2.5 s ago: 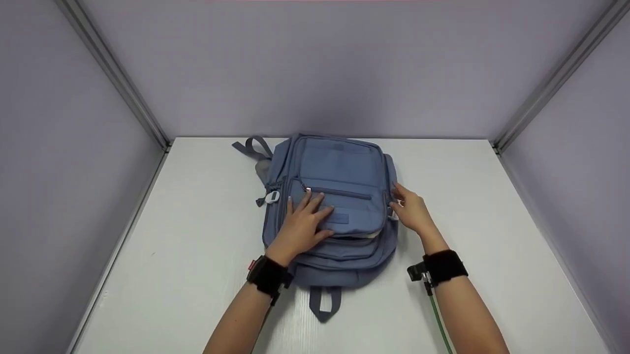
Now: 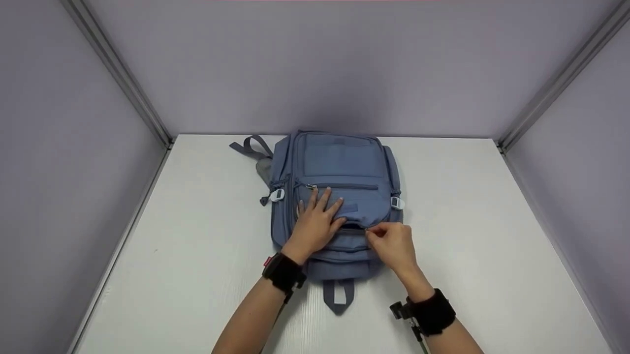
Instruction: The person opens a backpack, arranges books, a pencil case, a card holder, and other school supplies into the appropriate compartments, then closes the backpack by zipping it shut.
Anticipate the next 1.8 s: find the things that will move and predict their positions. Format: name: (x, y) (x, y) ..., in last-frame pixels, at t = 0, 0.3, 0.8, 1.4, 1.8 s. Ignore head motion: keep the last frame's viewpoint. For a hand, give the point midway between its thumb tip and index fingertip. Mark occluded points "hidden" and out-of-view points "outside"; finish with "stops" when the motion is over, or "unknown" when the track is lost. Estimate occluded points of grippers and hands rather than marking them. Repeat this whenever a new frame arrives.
left hand: (342, 209) (346, 215) (361, 236) (349, 234) (336, 231)

